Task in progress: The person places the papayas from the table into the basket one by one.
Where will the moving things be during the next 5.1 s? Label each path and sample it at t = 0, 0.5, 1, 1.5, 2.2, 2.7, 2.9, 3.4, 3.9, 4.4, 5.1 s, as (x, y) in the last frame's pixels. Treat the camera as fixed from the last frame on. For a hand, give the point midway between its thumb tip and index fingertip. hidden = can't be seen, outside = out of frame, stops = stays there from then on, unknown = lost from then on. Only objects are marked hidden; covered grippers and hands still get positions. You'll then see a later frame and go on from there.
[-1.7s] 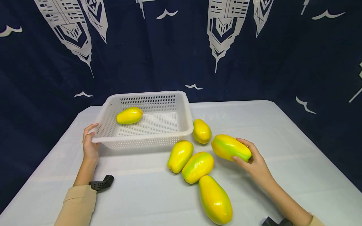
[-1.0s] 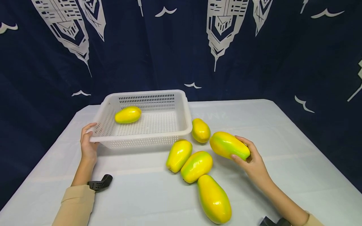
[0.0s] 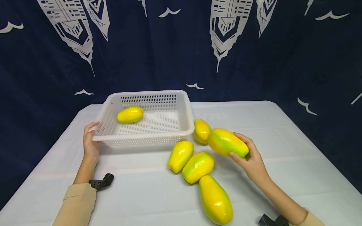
yellow-green papaya: (227, 143) (223, 140) (218, 138) (213, 134) (207, 131) (202, 128) (200, 127) (195, 125) (191, 123) (188, 121) (184, 121)
right hand: (237, 144) (232, 141) (226, 139) (221, 135) (215, 131) (209, 129) (207, 128) (202, 125) (199, 122) (198, 121) (194, 121)

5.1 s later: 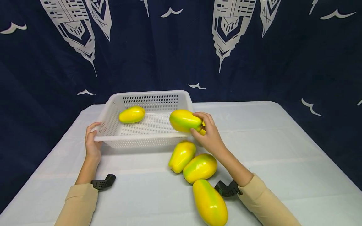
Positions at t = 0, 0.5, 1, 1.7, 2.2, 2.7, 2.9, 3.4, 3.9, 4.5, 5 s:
yellow-green papaya: (186, 122) (183, 122) (180, 123) (178, 130) stops
right hand: (197, 122) (193, 121) (190, 121) (186, 125) (188, 124) (195, 125) (198, 125) (206, 126) (209, 125) stops

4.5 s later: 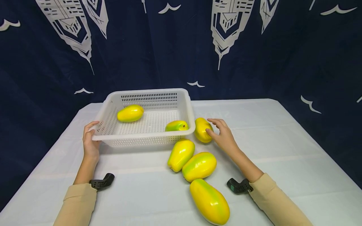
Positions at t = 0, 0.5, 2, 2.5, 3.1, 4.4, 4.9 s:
right hand: (211, 125) (210, 126) (207, 130) (207, 131) (208, 129) (208, 128) unknown

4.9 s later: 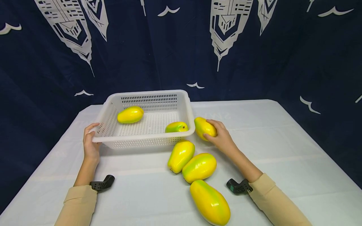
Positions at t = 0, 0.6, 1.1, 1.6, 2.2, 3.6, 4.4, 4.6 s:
yellow-green papaya: (205, 129) (206, 127) (207, 125) (207, 122) (207, 119) (199, 121) (197, 124) (196, 124)

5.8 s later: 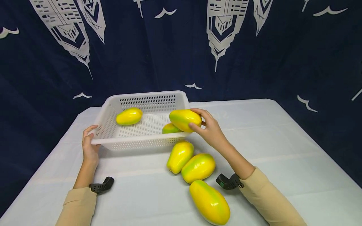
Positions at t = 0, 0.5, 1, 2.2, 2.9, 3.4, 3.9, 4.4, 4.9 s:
yellow-green papaya: (186, 121) (182, 120) (177, 121) (171, 128) (168, 133) stops
right hand: (194, 117) (189, 116) (184, 117) (187, 125) (190, 129) (193, 134) (194, 139) (197, 148) (201, 152)

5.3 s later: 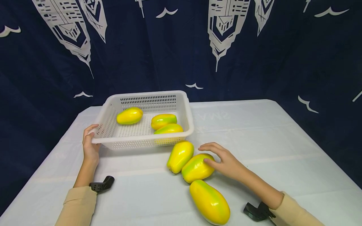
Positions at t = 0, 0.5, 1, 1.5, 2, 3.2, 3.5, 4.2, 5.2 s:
yellow-green papaya: (199, 168) (199, 168) (199, 168) (198, 168) (199, 169) (199, 167) (199, 167) (200, 164) (201, 161)
right hand: (205, 155) (205, 159) (205, 161) (205, 162) (207, 162) (209, 162) (209, 162) (211, 158) (213, 155)

